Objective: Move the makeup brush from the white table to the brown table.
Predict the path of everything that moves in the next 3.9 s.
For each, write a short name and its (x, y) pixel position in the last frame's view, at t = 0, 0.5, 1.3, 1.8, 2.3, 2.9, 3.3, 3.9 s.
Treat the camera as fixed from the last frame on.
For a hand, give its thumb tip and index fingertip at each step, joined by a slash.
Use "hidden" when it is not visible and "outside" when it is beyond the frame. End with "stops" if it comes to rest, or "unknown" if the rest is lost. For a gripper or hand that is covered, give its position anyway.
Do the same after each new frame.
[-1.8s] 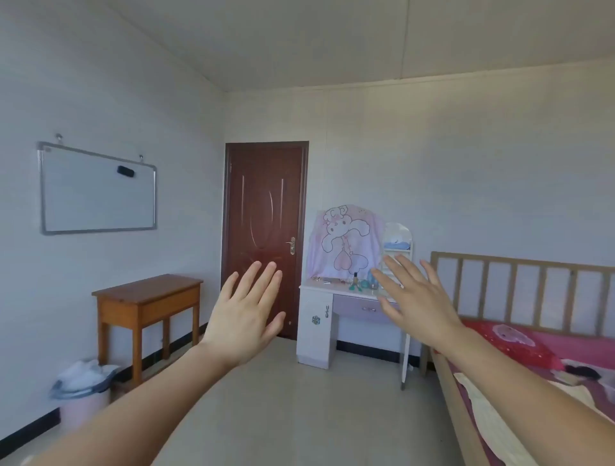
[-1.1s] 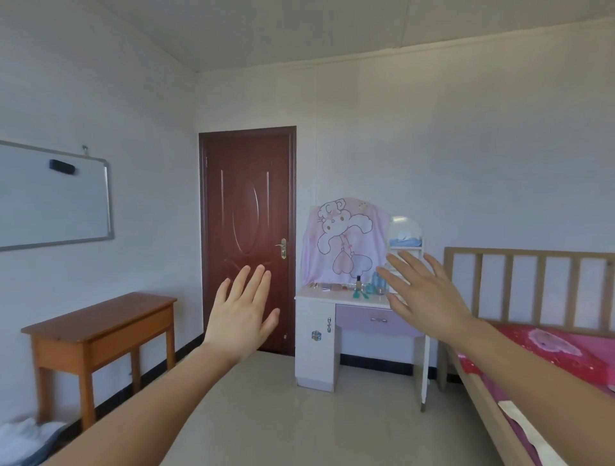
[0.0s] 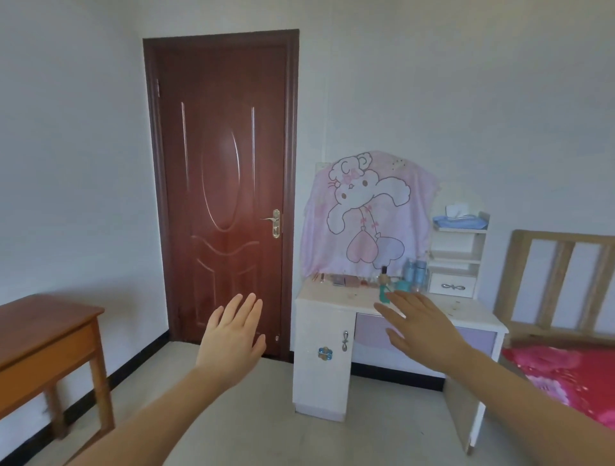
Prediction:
gold makeup stick: hidden (315, 277) (315, 277) (315, 277) (315, 276) (313, 278) (301, 277) (238, 270)
maroon makeup brush with white end: hidden (322, 277) (322, 277) (322, 277) (321, 276) (320, 278) (313, 277) (250, 259)
left hand: (260, 335)/(253, 318) (277, 276)/(271, 272) (296, 259)/(295, 254) (308, 259)/(306, 262) (315, 275)/(312, 278) (313, 278)/(310, 281) (302, 279)/(298, 282) (243, 275)/(241, 277)
right hand: (387, 322)/(380, 308) (337, 276)/(335, 274) (333, 254)/(333, 256) (323, 265)/(326, 269) (318, 276)/(322, 281) (322, 279)/(323, 282) (317, 277)/(317, 279) (258, 263)/(261, 265)

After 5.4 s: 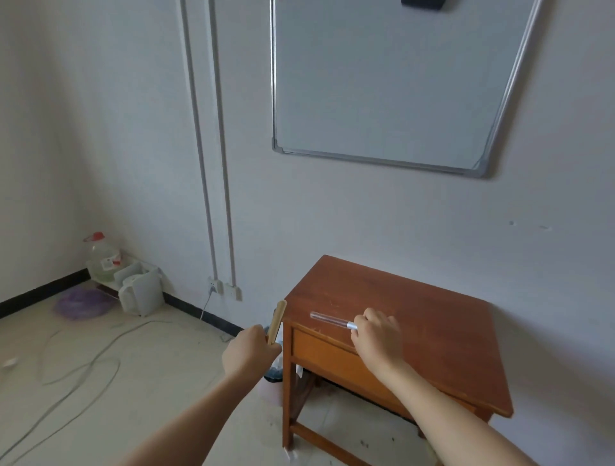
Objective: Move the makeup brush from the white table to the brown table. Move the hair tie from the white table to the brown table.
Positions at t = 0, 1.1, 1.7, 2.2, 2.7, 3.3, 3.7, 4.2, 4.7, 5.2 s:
gold makeup stick: (275, 327) (311, 264) (325, 261) (325, 259) (321, 257) (321, 257) (321, 257) hidden hidden hidden
maroon makeup brush with white end: (334, 321) (341, 264) (334, 256) (331, 257) (328, 259) (328, 259) (328, 259) hidden hidden hidden
left hand: (275, 338)/(268, 342) (311, 270)/(307, 272) (325, 267)/(321, 267) (324, 264)/(320, 264) (317, 258)/(313, 254) (351, 248)/(359, 243) (415, 291)/(434, 275) outside unknown
right hand: (358, 354)/(359, 345) (345, 272)/(346, 278) (336, 266)/(336, 269) (336, 263)/(336, 270) (343, 255)/(344, 260) (375, 266)/(390, 262) (435, 321)/(469, 320) unknown

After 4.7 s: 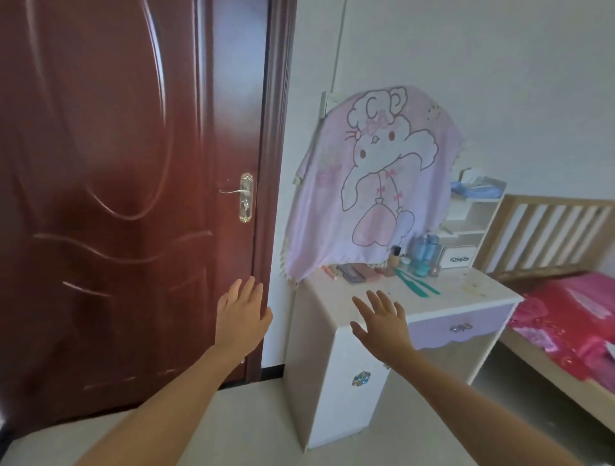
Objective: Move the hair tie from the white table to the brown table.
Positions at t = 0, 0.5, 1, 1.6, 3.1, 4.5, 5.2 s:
pink cosmetic tube: (330, 272) (330, 272) (330, 272) (330, 272) (321, 274) outside hidden
pale scrunchie hair tie: hidden (337, 268) (337, 268) (337, 268) (337, 259) (310, 380) outside
left hand: (269, 300)/(260, 276) (306, 317)/(303, 303) (346, 286)/(339, 277) (336, 276)/(329, 273) (323, 275)/(320, 279) outside unknown
right hand: (352, 316)/(354, 290) (383, 299)/(387, 284) (390, 303)/(389, 289) (362, 277)/(360, 275) (339, 265)/(340, 268) (282, 389)/(279, 388) outside

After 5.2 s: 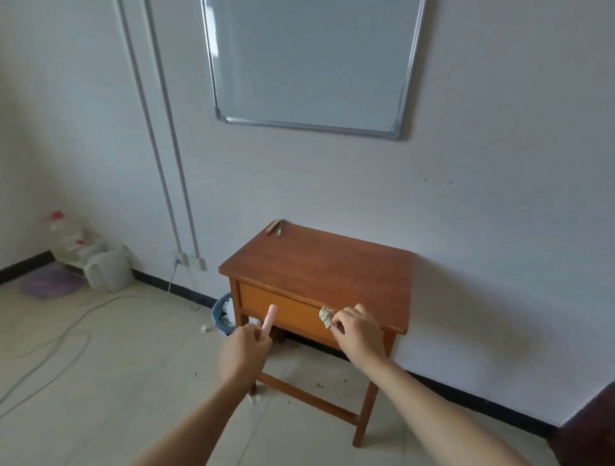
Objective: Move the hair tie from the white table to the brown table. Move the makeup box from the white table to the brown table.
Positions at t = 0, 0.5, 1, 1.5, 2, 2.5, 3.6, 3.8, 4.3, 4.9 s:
pink cosmetic tube: (269, 321) (239, 260) (267, 242) (285, 225) stops
pale scrunchie hair tie: (328, 317) (288, 261) (300, 245) (302, 230) stops
left hand: (266, 332)/(266, 345) (236, 265)/(236, 277) (266, 244)/(265, 250) (283, 223)/(283, 229) (288, 220)/(284, 227) (283, 219)/(281, 225) (328, 242)/(350, 239) (333, 312)/(386, 321) outside unknown
right hand: (333, 345)/(336, 336) (291, 279)/(292, 270) (299, 260)/(300, 249) (301, 238)/(303, 231) (298, 225)/(298, 230) (298, 230)/(296, 232) (322, 298)/(349, 298) (330, 409)/(373, 425) unknown

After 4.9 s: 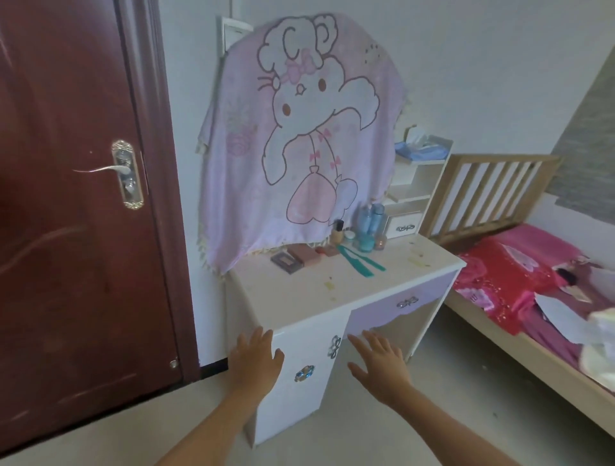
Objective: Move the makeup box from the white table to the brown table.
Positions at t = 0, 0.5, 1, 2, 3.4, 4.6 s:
dark gray makeup palette: (286, 261) (286, 261) (286, 261) (283, 263) (199, 418) hidden
dusty pink makeup box: (304, 254) (304, 254) (304, 254) (303, 254) (214, 320) hidden
left hand: (275, 345)/(269, 333) (315, 293)/(306, 283) (283, 277)/(271, 273) (292, 258)/(272, 256) (226, 398)/(176, 433) unknown
right hand: (343, 353)/(346, 324) (368, 294)/(366, 277) (323, 271)/(319, 261) (308, 263)/(303, 250) (244, 331)/(205, 313) unknown

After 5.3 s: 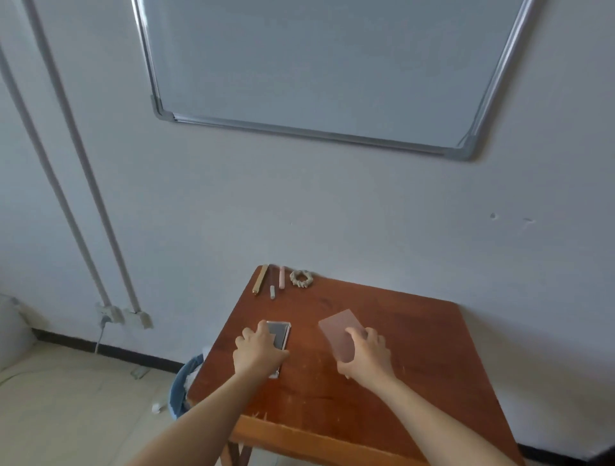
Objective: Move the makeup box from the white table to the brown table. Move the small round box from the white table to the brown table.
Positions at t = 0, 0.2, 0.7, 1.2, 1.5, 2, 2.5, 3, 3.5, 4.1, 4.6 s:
dark gray makeup palette: (274, 343) (287, 324) (316, 299) (324, 289) (323, 287) (323, 287) (323, 287) (323, 287) hidden hidden hidden
dusty pink makeup box: (343, 334) (346, 329) (354, 301) (355, 294) (354, 293) (348, 293) (348, 293) (348, 293) hidden hidden hidden
left hand: (289, 348)/(265, 323) (299, 328)/(280, 309) (327, 303)/(312, 289) (336, 291)/(320, 283) (335, 285)/(319, 280) (319, 289)/(318, 280) (319, 276)/(323, 263) (389, 320)/(405, 291) outside unknown
right hand: (334, 359)/(346, 325) (336, 349)/(350, 322) (346, 312)/(356, 294) (347, 299)/(358, 287) (343, 296)/(357, 286) (346, 290)/(352, 282) (365, 289)/(378, 279) (439, 404)/(455, 411) unknown

